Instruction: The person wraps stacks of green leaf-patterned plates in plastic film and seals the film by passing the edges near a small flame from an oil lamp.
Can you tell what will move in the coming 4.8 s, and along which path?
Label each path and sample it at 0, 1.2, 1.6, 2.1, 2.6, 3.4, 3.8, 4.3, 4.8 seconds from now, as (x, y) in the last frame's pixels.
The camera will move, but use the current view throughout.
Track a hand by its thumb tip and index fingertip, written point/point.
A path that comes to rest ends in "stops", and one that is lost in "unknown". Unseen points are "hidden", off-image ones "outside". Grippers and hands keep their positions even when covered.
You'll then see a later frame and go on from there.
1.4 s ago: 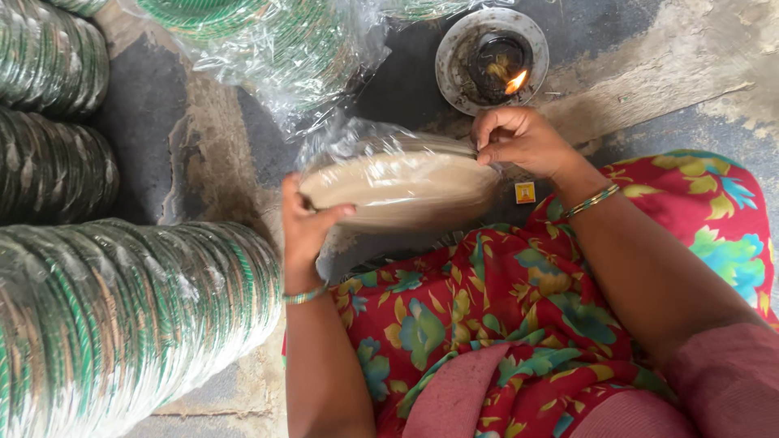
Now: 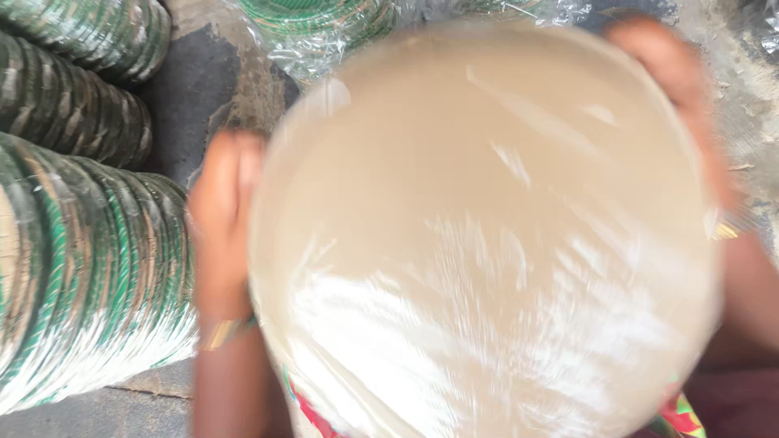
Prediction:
plastic-wrapped pack of green leaf-patterned plates: (484, 237) (464, 197) (433, 204) (446, 230) (457, 186) (378, 154) (30, 227) outside outside
left hand: (257, 173)/(262, 173) (392, 141)/(391, 156) (362, 130)/(366, 137) (447, 145)/(445, 138) (402, 164)/(387, 165) (330, 255)/(298, 260) outside outside (318, 68)/outside
right hand: (561, 56)/(544, 61) (535, 125)/(550, 123) (503, 154)/(503, 141) (460, 161)/(456, 152) (533, 118)/(527, 126) (477, 110)/(443, 99) outside (94, 215)/(36, 161) (376, 15)/outside

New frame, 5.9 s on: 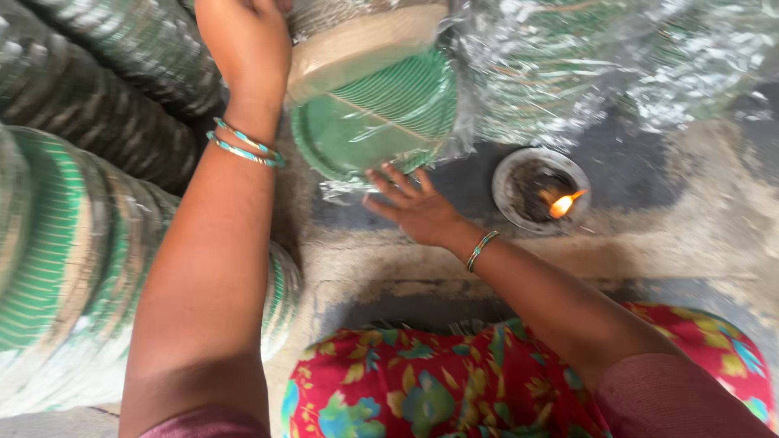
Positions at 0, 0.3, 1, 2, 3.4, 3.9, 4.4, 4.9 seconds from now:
plastic-wrapped pack of green leaf-patterned plates: (368, 46) (303, 158) (427, 292) (436, 225) (527, 309) (452, 281) (483, 270) (469, 284)
left hand: outside/(265, 3) (1, 166)/(48, 177) (249, 245)/(255, 248) (373, 256)/(347, 253) (325, 201)/(328, 179) (379, 211)/(378, 207) (454, 192)/(450, 188) (423, 216)/(428, 215)
right hand: (404, 218)/(366, 197) (405, 166)/(386, 145) (573, 280)/(561, 263) (490, 256)/(523, 247) (526, 208)/(518, 211) (524, 251)/(524, 248) (560, 236)/(569, 231) (540, 273)/(535, 253)

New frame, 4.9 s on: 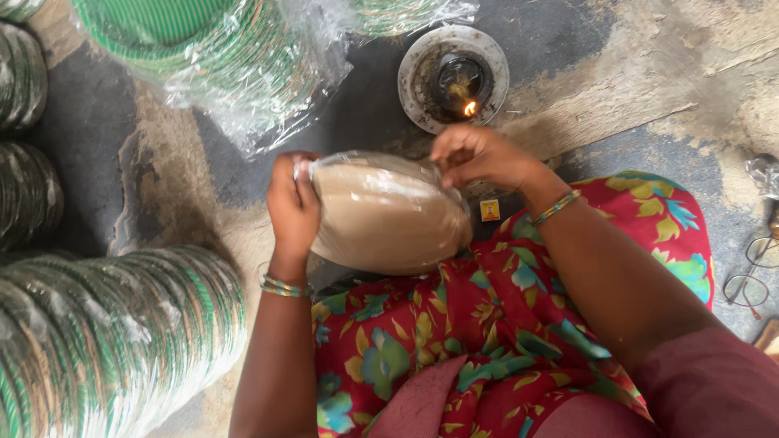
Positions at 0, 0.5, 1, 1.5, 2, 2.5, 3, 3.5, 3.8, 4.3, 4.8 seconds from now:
plastic-wrapped pack of green leaf-patterned plates: (387, 213) (430, 231) (404, 213) (404, 194) (380, 208) (355, 176) (371, 176) (401, 238) (311, 74) (400, 197) (423, 188)
left hand: (303, 164)/(309, 160) (304, 204)/(313, 199) (283, 197)/(305, 190) (346, 202)/(324, 189) (320, 203)/(304, 195) (373, 263)/(346, 227) (332, 255)/(316, 244) (154, 294)/(155, 294) (199, 184)/(215, 184) (295, 165)/(299, 174) (341, 161)/(339, 167)
right hand: (447, 178)/(438, 159) (317, 211)/(316, 198) (429, 146)/(420, 140) (472, 123)/(471, 130) (454, 162)/(453, 158) (441, 147)/(439, 140) (452, 220)/(460, 220) (487, 156)/(483, 161) (432, 150)/(428, 160) (457, 137)/(457, 135) (484, 120)/(496, 115)

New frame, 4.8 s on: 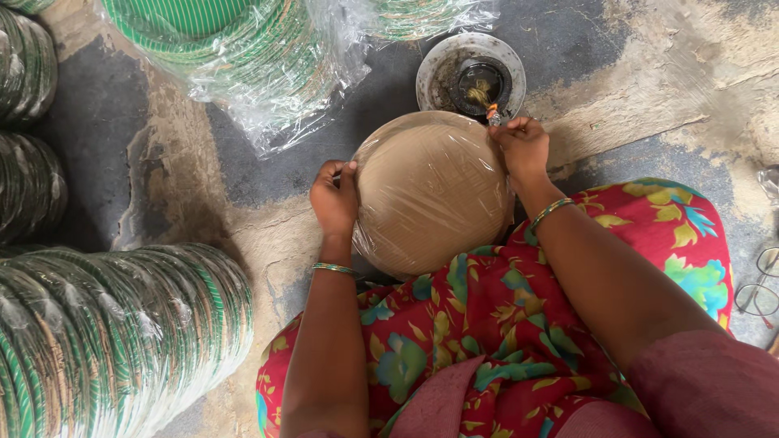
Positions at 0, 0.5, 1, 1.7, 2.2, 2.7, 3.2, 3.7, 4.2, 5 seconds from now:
plastic-wrapped pack of green leaf-patterned plates: (431, 195) (400, 220) (429, 243) (421, 184) (400, 199) (421, 250) outside outside outside outside
left hand: (351, 164)/(348, 169) (312, 163)/(315, 170) (413, 185)/(410, 179) (378, 184)/(345, 179) (349, 193)/(314, 159) (362, 297)/(315, 271) outside outside outside outside
right hand: (495, 130)/(506, 125) (448, 181)/(443, 171) (441, 196)/(434, 188) (495, 124)/(494, 124) (474, 164)/(467, 153) (432, 165)/(425, 165) outside outside outside (407, 172)/(394, 163)

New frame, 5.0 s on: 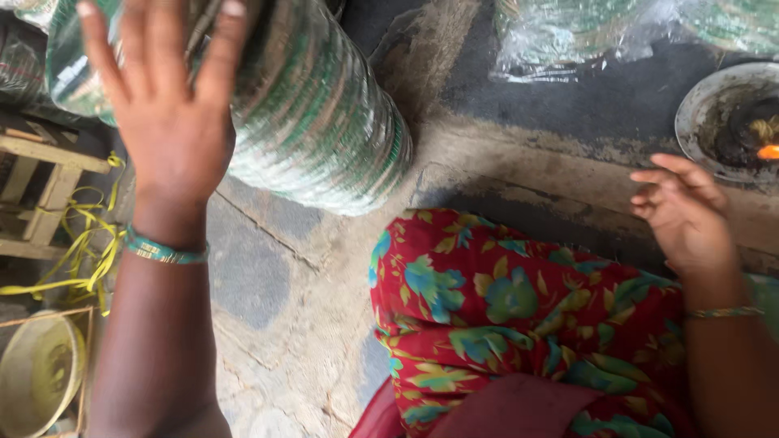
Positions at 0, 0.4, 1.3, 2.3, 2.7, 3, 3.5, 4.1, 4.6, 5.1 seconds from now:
left hand: (210, 81)/(227, 26) (267, 87)/(282, 72) (299, 94)/(286, 55) (332, 136)/(316, 98) (347, 118)/(342, 85) (334, 103)/(339, 66) (354, 144)/(368, 132) (381, 132)/(381, 109) (392, 153)/(409, 133) (395, 169)/(403, 156)
right hand: (668, 183)/(659, 166) (654, 175)/(650, 155) (627, 182)/(624, 167) (595, 206)/(589, 186) (576, 216)/(571, 195) (578, 218)/(572, 198) (576, 226)/(571, 203) (580, 230)/(576, 210) (575, 238)/(575, 218) (574, 242)/(573, 221)

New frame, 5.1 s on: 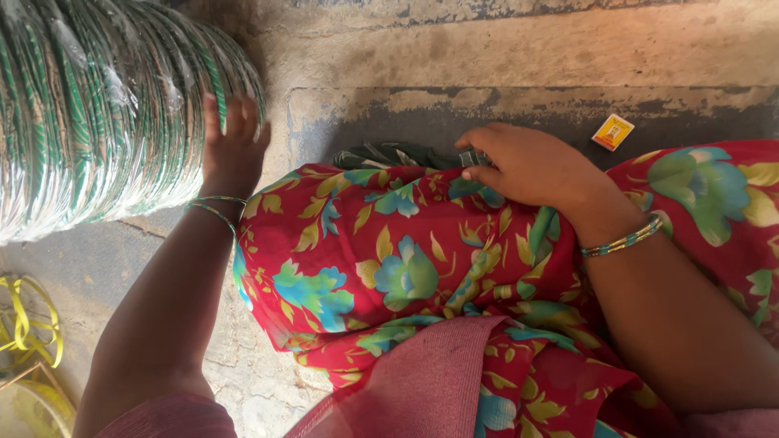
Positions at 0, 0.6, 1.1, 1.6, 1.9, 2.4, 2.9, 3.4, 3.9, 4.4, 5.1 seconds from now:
left hand: (262, 148)/(266, 126) (299, 176)/(311, 156) (283, 186)/(289, 154) (269, 192)/(249, 150) (269, 193)/(211, 161) (243, 184)/(216, 154) (237, 190)/(214, 159) (197, 187)/(125, 167) (170, 187)/(134, 164) (138, 201)/(49, 188) (39, 212)/outside
right hand: (468, 177)/(464, 146) (474, 181)/(469, 154) (478, 183)/(474, 156) (482, 177)/(481, 150) (491, 175)/(489, 148) (506, 169)/(505, 146) (522, 165)/(514, 145) (522, 167)/(507, 146) (522, 167)/(512, 144) (527, 168)/(509, 145) (528, 160)/(509, 141)

